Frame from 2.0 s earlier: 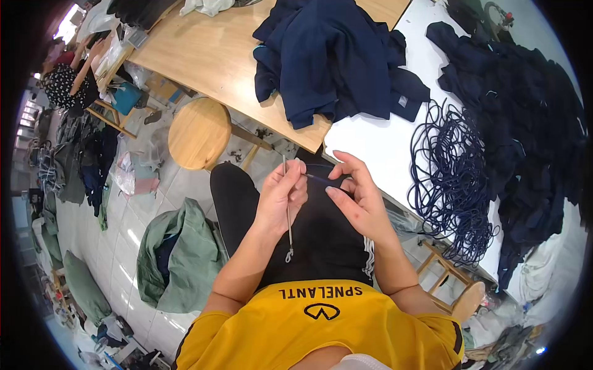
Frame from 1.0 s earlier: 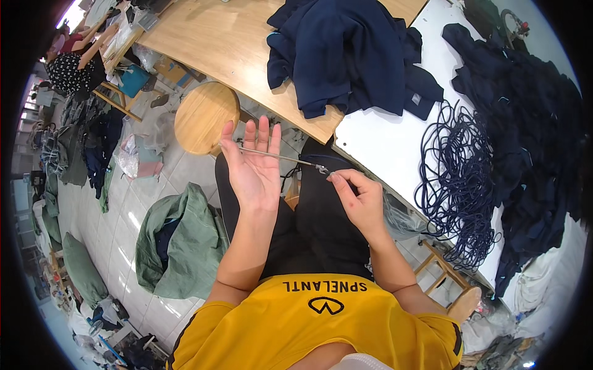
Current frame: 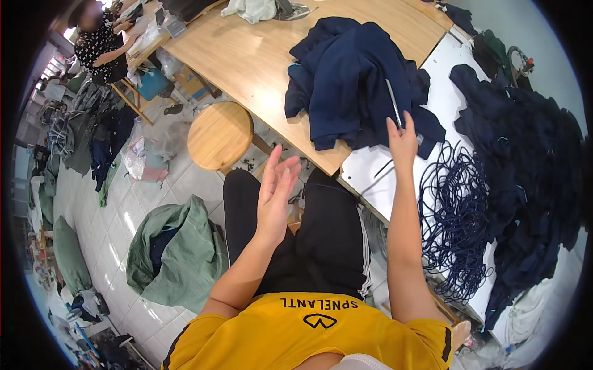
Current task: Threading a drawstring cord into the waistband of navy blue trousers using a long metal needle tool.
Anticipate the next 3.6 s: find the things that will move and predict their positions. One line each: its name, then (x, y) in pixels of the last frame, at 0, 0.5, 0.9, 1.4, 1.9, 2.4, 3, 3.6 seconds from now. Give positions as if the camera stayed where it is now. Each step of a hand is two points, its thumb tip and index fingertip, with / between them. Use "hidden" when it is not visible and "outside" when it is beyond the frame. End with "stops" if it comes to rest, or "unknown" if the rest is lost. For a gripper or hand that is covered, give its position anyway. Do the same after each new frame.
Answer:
long metal threading needle: (394, 104) (374, 216) (397, 168) (499, 172) (381, 186) (410, 178) (406, 175) (354, 177)
navy drawstring cord: (375, 182) hidden hidden hidden hidden hidden (398, 227) hidden
navy blue trousers: (354, 85) (363, 159) (356, 183) (386, 140) (339, 149) (338, 173) (348, 180) (352, 170)
left hand: (287, 171)/(280, 149) (294, 122)/(290, 109) (339, 151)/(336, 144) (338, 100)/(334, 82) (344, 212)/(349, 163) (309, 162)/(315, 170) (311, 171)/(322, 176) (325, 172)/(335, 157)
right hand: (390, 120)/(403, 116) (384, 231)/(386, 226) (385, 184)/(407, 181) (472, 188)/(478, 182) (382, 206)/(394, 191) (407, 195)/(398, 189) (406, 194)/(399, 194) (347, 214)/(357, 184)

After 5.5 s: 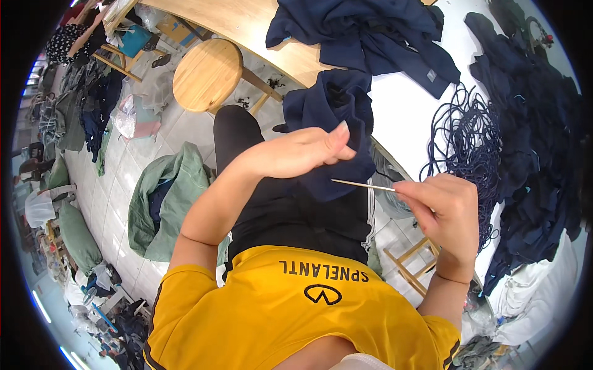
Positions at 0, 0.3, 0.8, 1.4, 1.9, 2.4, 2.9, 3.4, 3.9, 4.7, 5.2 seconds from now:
long metal threading needle: (380, 188) (381, 196) hidden hidden hidden hidden (369, 175) hidden hidden hidden hidden
navy blue trousers: (334, 116) (333, 122) (353, 142) (342, 147) (333, 140) (334, 142) (334, 144) (315, 146) (373, 173) (346, 132) (332, 125)
left hand: (351, 125)/(348, 158) (362, 149)/(357, 178) (313, 168)/(316, 139) (310, 205)/(307, 164) (334, 199)/(334, 191) (313, 190)/(322, 179) (305, 181)/(303, 169) (208, 115)/(211, 107) (346, 137)/(358, 120) (287, 139)/(281, 129) (379, 171)/(386, 164)
right hand: (412, 190)/(409, 185) (395, 210)/(390, 190) (385, 177)/(400, 176) (385, 197)/(398, 194) (334, 202)/(335, 167) (359, 168)/(368, 169) (405, 150)/(363, 164) (409, 227)/(412, 219) (442, 180)/(443, 173) (396, 162)/(416, 128) (396, 204)/(450, 170)

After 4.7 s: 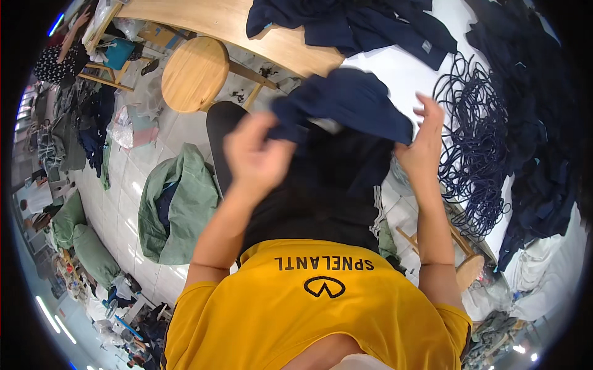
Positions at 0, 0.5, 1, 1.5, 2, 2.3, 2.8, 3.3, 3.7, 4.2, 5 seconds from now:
navy blue trousers: (343, 116) (326, 110) (359, 137) (352, 139) (332, 135) (281, 114) (339, 135) (325, 125) (349, 140) (340, 138) (323, 124)
left hand: (281, 130)/(273, 120) (381, 155)/(388, 147) (351, 187)/(340, 172) (352, 205)/(345, 187) (367, 209)/(343, 202) (222, 132)/(201, 145) (304, 175)/(289, 162) (404, 194)/(397, 180) (358, 202)/(344, 188) (362, 194)/(358, 182) (379, 176)/(385, 170)
right hand: (399, 142)/(417, 104) (402, 190)/(458, 151) (444, 177)/(456, 186) (432, 180)/(446, 182) (354, 215)/(366, 120) (441, 167)/(447, 140) (388, 153)/(408, 120) (412, 211)/(452, 160) (433, 179)/(441, 175) (406, 187)/(425, 125) (397, 210)/(435, 153)

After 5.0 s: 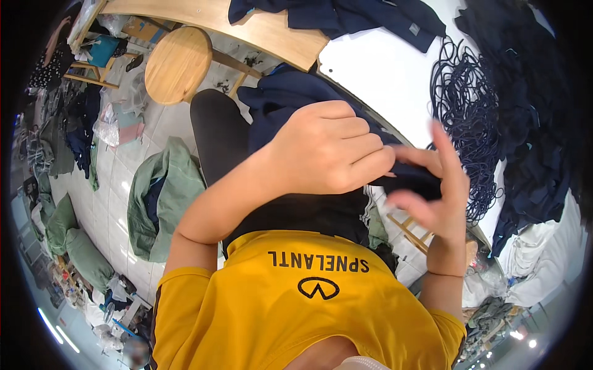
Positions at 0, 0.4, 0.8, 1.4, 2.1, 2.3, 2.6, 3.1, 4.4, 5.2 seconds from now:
navy blue trousers: (306, 102) (327, 125) (327, 124) (301, 101) (352, 145) (341, 145) (335, 135) (333, 123) (316, 129) (312, 126)
left hand: (368, 156)/(374, 149) (319, 160)/(315, 149) (312, 179)/(313, 167) (209, 119)/(207, 95) (362, 128)/(370, 107) (326, 147)/(329, 143) (343, 166)/(343, 134) (336, 191)/(327, 174) (313, 165)/(308, 167) (329, 141)/(331, 135)
right hand: (389, 192)/(428, 129) (425, 152)/(442, 157) (423, 154)/(433, 164) (413, 157)/(418, 104) (445, 175)/(452, 175) (448, 179)/(455, 182) (437, 178)/(451, 185) (434, 178)/(441, 180) (387, 169)/(383, 163) (389, 166)/(382, 162)

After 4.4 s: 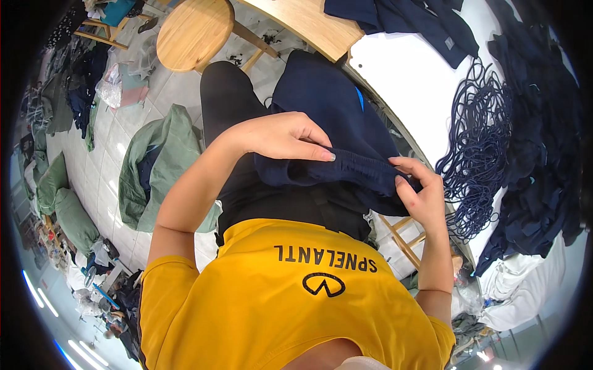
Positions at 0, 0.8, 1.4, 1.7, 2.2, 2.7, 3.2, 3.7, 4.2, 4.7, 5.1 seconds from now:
long metal threading needle: hidden (358, 148) (306, 117) (63, 130) (172, 8) outside (288, 24) (304, 47) (319, 53) hidden hidden
navy drawstring cord: hidden hidden hidden (216, 26) (301, 46) (367, 9) (402, 21) (410, 26) (419, 23) (445, 28) hidden
navy blue trousers: (335, 125) (333, 121) (375, 110) (378, 76) (435, 99) (383, 87) (383, 90) (390, 93) (391, 94) (419, 83) (343, 60)
left hand: (329, 162)/(322, 162) (349, 141)/(352, 135) (330, 123)/(351, 126) unknown
right hand: (399, 177)/(396, 171) (402, 175)/(396, 170) (392, 139)/(450, 85) (527, 113)/(559, 98) (492, 56)/(498, 33) (382, 33)/(374, 22) (391, 51)/(396, 35) (394, 60)/(403, 44) (394, 64)/(402, 50) (425, 57)/(445, 31) (428, 79)/(448, 34)

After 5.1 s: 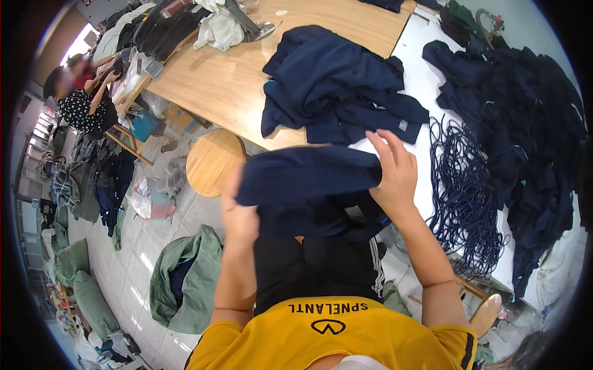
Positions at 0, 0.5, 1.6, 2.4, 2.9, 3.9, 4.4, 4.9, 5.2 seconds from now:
navy blue trousers: (313, 185) (304, 219) (456, 74) stops
navy drawstring cord: hidden hidden (455, 146) (351, 217) (396, 170) (384, 177) (389, 172) (386, 168) (370, 167)
left hand: (255, 182)/(249, 163) (303, 238)/(297, 197) (283, 221)/(276, 187) (165, 189)/(167, 185) (328, 204)/(330, 215) (291, 241)/(287, 232) unknown
right hand: (379, 170)/(375, 135) (319, 235)/(306, 198) (456, 145)/(458, 149) (488, 204)/(475, 218) (347, 193)/(333, 183) (427, 174)/(439, 157) (427, 182)/(438, 161) (409, 190)/(434, 160) (358, 209)/(417, 166)

